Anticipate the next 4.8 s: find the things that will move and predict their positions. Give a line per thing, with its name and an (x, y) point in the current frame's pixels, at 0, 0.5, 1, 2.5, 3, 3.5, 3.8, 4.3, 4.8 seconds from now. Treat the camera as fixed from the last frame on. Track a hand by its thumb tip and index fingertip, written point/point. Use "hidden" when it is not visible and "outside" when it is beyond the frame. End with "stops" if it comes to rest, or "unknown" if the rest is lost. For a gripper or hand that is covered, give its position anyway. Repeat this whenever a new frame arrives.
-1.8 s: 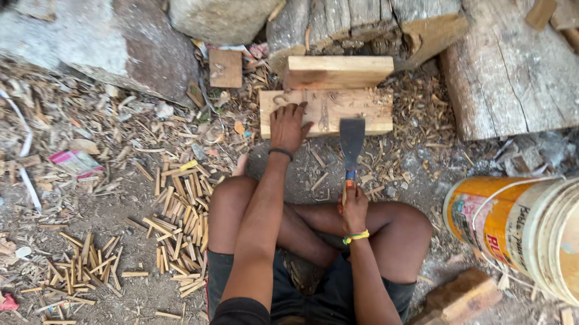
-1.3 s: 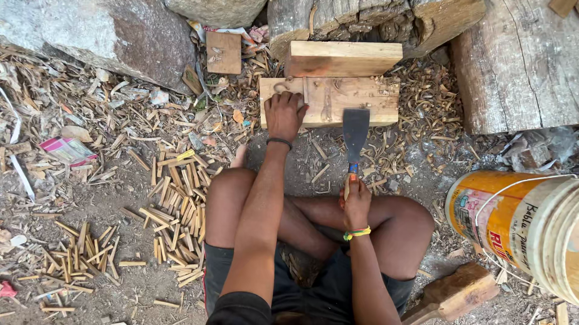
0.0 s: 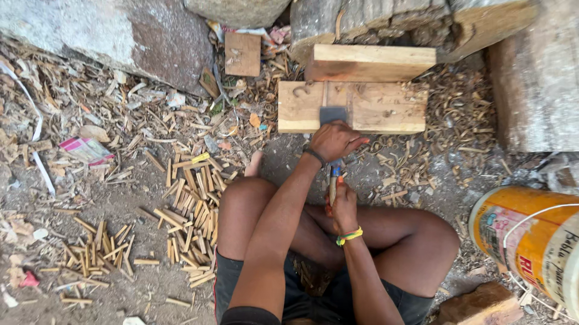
wide-blade chisel with wooden handle: (336, 155) (337, 131) (340, 129) (355, 156) (347, 153) (344, 146) (348, 137) (351, 134) (363, 142)
left hand: (367, 141)/(356, 139) (369, 119)/(356, 122) (372, 131)/(363, 125) (385, 148)/(385, 115) (377, 142)/(363, 140) (376, 135)/(361, 135) (378, 130)/(364, 128) (385, 125)/(376, 123) (400, 151)/(388, 148)
right hand: (342, 178)/(330, 190) (343, 155)/(329, 169) (352, 151)/(337, 161) (366, 179)/(353, 189) (359, 176)/(346, 187) (351, 172)/(338, 181) (353, 162)/(338, 175) (357, 156)/(341, 170) (377, 168)/(359, 179)

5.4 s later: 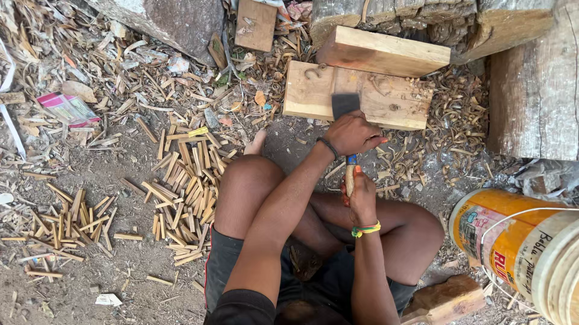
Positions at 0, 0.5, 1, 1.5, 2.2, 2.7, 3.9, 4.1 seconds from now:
wide-blade chisel with wooden handle: (350, 144) (350, 145) (344, 146) (344, 130) (358, 127) (364, 158) (385, 137) (420, 160)
left hand: (384, 143)/(374, 139) (383, 143)/(373, 138) (379, 134)/(368, 134) (377, 120)/(367, 117) (368, 107)/(359, 105) (332, 105)/(330, 90) (340, 80)/(325, 63) (337, 89)/(329, 80)
right hand: (360, 169)/(346, 179) (360, 168)/(346, 179) (349, 170)/(338, 183) (345, 156)/(333, 165) (361, 150)/(340, 158) (366, 181)/(351, 188) (391, 165)/(370, 172) (416, 184)/(394, 185)

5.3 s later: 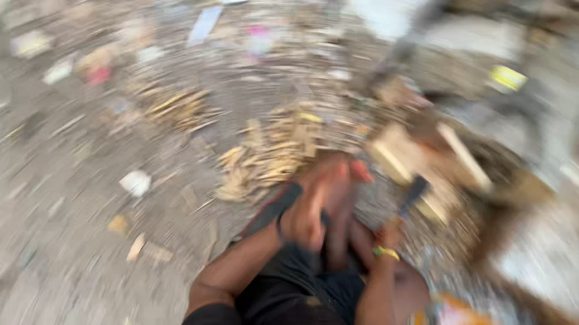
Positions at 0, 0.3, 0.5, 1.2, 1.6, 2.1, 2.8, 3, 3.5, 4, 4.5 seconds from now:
wide-blade chisel with wooden handle: (409, 200) (433, 217) (438, 221) (504, 288) outside outside (478, 279) (470, 277) (461, 264) (460, 267) (457, 269)
left hand: (337, 206)/(345, 159) (519, 206)/(540, 132) outside outside (339, 263)/(346, 225) (306, 199)/(307, 188) (304, 171)/(298, 161) (318, 185)/(324, 171) (324, 169)/(332, 152) (309, 144)/(308, 134) (318, 143)/(316, 136)
right hand: (408, 215)/(392, 223) (427, 229)/(414, 234) (433, 237)/(413, 238) (484, 302)/(462, 290) (521, 319)/(509, 319) outside (441, 280)/(441, 283) (438, 279)/(437, 281) (433, 270)/(432, 273) stops

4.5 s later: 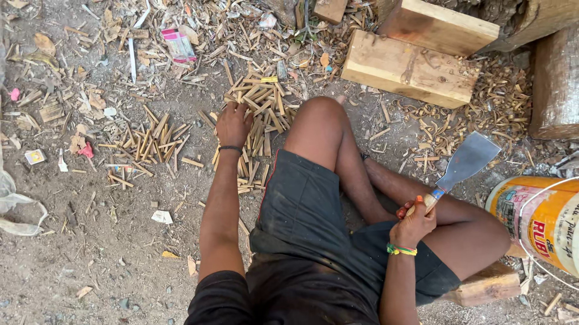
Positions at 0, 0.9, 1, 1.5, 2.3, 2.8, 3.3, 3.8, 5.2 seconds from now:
wide-blade chisel with wooden handle: (447, 182) (447, 185) (447, 185) (439, 183) (411, 160) (421, 151) (409, 120) (398, 121) (393, 123)
small wooden peg: hidden (245, 129) (241, 129) (255, 117) hidden hidden (393, 46) stops
left hand: (252, 113)/(246, 107) (252, 130)/(250, 126) (253, 137)/(251, 132) (267, 119)/(265, 113) (387, 64)/(380, 60) (396, 51)/(381, 53) (380, 54)/(383, 45) (379, 64)/(375, 59) (415, 95)/(414, 81)
right hand: (420, 196)/(419, 197) (420, 201)/(418, 204) (420, 201)/(419, 203) (413, 201)/(410, 205) (397, 179)/(393, 181) (403, 169)/(399, 171) (400, 136)/(395, 143) (390, 138)/(385, 146) (384, 140)/(380, 143)

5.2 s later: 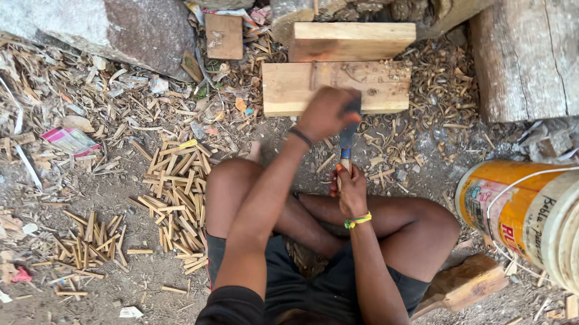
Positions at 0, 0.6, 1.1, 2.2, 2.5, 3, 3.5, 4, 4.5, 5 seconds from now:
wide-blade chisel with wooden handle: (346, 142) (334, 138) (327, 141) (330, 132) (328, 127) (333, 117) (336, 138) (334, 128) (332, 123) (333, 116)
left hand: (356, 115)/(353, 95) (368, 134)/(357, 128) (362, 133)/(348, 130) (365, 124)/(351, 124) (363, 126)/(352, 119) (369, 112)/(356, 107) (368, 143)/(357, 132) (366, 119)/(357, 116) (361, 112)/(369, 105) (367, 99)/(370, 89)
right hand: (340, 165)/(337, 166) (344, 162)/(331, 171) (335, 166)/(324, 176) (333, 147)/(320, 162) (332, 154)/(320, 166) (341, 138)/(328, 149) (344, 159)/(333, 170) (342, 152)/(329, 162) (339, 147)/(327, 159) (343, 133)/(328, 144)

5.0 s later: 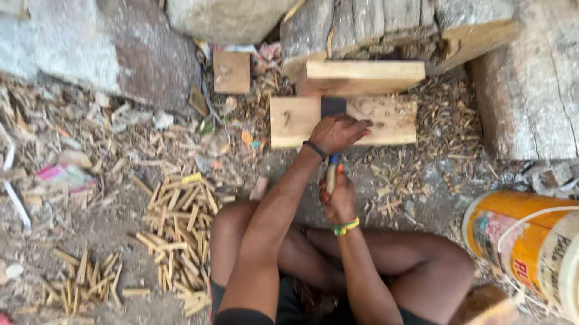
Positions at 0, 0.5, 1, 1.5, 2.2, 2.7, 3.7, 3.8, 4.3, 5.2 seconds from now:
wide-blade chisel with wooden handle: (335, 146) (383, 172) (362, 174) (362, 172) (360, 171) (359, 170) (340, 168) stops
left hand: (368, 131)/(371, 121) (322, 121)/(315, 99) (323, 125)/(322, 115) (328, 129)/(325, 107) (327, 120)/(327, 112) (324, 120)/(321, 92) (374, 169)/(365, 158) stops
right hand: (345, 163)/(329, 173) (384, 192)/(370, 197) (365, 196)/(355, 203) (365, 195)/(354, 202) (362, 193)/(351, 200) (361, 192)/(351, 199) (350, 192)/(339, 202) stops

